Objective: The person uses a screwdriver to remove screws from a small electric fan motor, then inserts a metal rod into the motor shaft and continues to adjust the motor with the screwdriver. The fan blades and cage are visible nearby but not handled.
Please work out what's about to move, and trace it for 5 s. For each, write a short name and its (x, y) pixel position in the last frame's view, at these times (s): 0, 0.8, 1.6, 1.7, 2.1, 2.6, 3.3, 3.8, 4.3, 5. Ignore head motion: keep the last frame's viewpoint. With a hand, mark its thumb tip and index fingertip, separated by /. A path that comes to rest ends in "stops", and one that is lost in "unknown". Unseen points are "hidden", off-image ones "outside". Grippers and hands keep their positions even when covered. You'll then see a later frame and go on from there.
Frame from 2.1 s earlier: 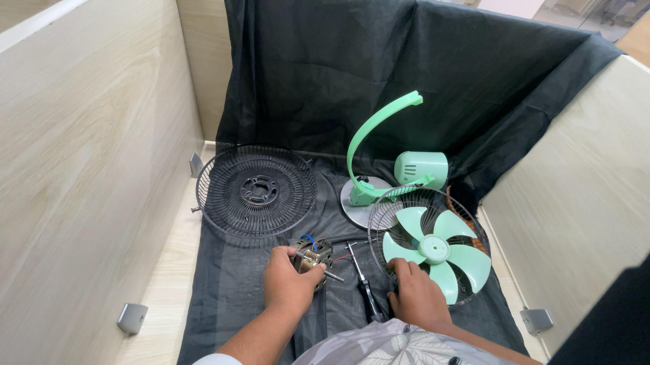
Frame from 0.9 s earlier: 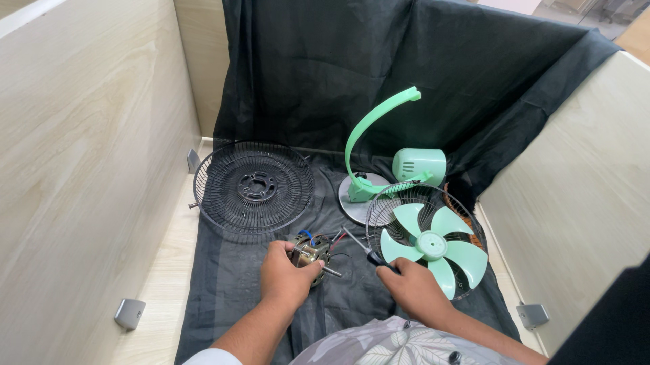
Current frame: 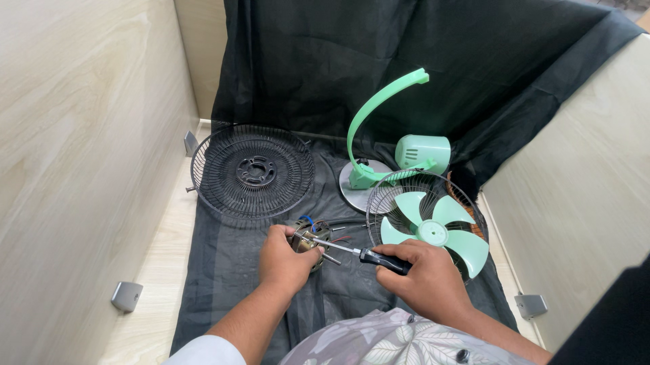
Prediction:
right hand: (383, 272)/(376, 246) (384, 275)/(380, 251) (388, 284)/(394, 273) (385, 280)/(391, 275) (385, 267)/(381, 269) (384, 283)/(395, 281) (380, 283)/(393, 282) (379, 273)/(381, 269) (385, 269)/(395, 284) (387, 271)/(396, 283)

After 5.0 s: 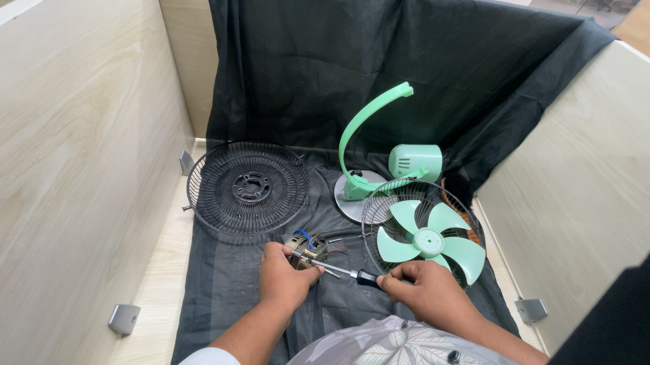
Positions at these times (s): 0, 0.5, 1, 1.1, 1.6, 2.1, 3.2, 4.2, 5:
left hand: (321, 269)/(288, 252) (322, 268)/(288, 253) (322, 268)/(288, 252) (323, 268)/(288, 252) (323, 268)/(287, 250) (324, 272)/(291, 251) (310, 261)/(293, 255) (304, 257)/(291, 254) (304, 258)/(292, 253)
right hand: (383, 282)/(392, 294) (382, 294)/(391, 287) (387, 283)/(389, 283) (388, 283)/(389, 283) (409, 260)/(411, 255) (414, 270)/(409, 256) (421, 257)/(412, 258) (405, 273)/(410, 270) (387, 306)/(391, 292)

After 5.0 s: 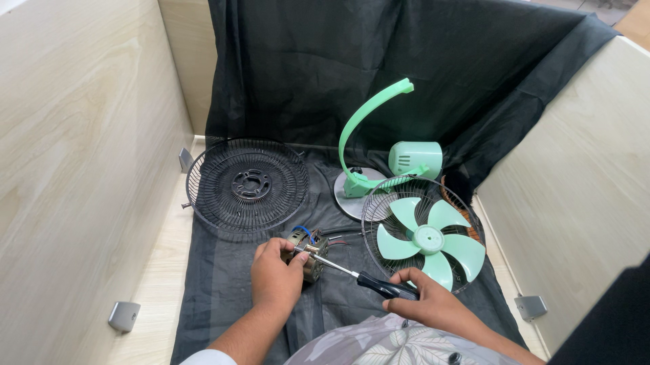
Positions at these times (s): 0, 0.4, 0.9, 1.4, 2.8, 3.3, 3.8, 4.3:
black-handled screwdriver: (363, 279) (362, 276) (363, 278) (362, 273) (359, 263) stops
right hand: (386, 303)/(390, 289) (390, 283)/(395, 297) (387, 299)/(390, 287) (392, 269)/(388, 278) (385, 282)/(396, 267) (393, 273)/(391, 270) (390, 292)/(393, 277) (396, 271)/(393, 269)

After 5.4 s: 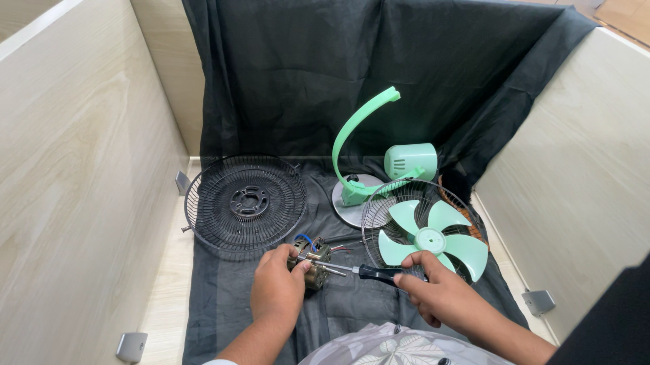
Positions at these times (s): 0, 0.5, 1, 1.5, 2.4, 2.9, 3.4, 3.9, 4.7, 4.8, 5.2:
right hand: (401, 280)/(406, 273) (404, 282)/(412, 293) (399, 276)/(401, 290) (386, 282)/(400, 292) (384, 288)/(395, 288) (381, 303)/(393, 268) (391, 280)/(393, 269) (391, 293)/(391, 268) (390, 277)/(397, 272) (398, 288)/(399, 264) (395, 282)/(402, 267)

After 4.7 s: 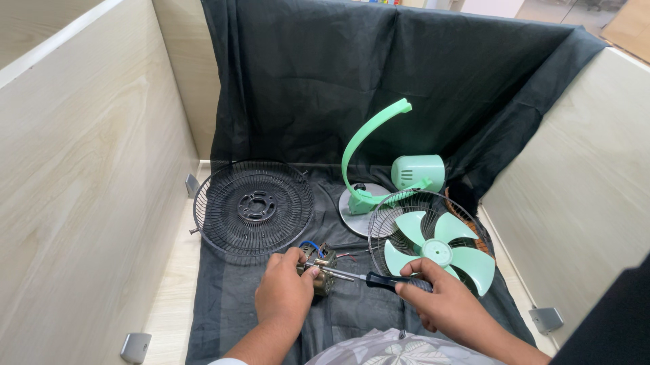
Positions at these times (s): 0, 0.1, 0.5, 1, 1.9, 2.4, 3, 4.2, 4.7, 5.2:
right hand: (398, 286)/(405, 281) (406, 297)/(407, 274) (403, 291)/(410, 276) (402, 281)/(403, 285) (405, 302)/(411, 284) (413, 278)/(419, 314) (410, 278)/(413, 303) (409, 280)/(407, 288) (415, 272)/(419, 282) (417, 272)/(413, 287)

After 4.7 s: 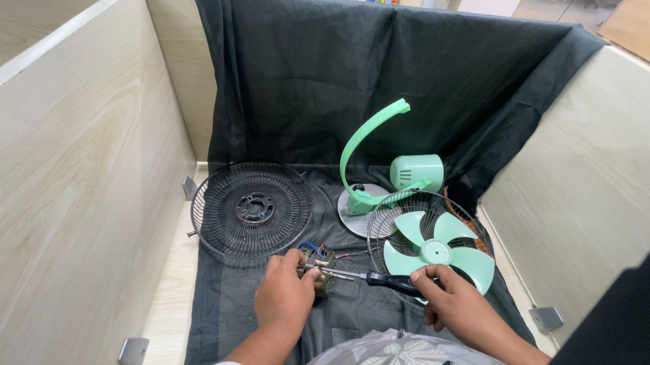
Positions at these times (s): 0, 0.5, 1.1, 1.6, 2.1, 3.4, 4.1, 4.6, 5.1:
right hand: (414, 272)/(418, 282) (416, 272)/(413, 287) (405, 286)/(418, 296) (413, 277)/(422, 320) (404, 300)/(420, 294) (402, 291)/(404, 287) (404, 291)/(413, 308) (400, 298)/(410, 289) (397, 313)/(409, 282)

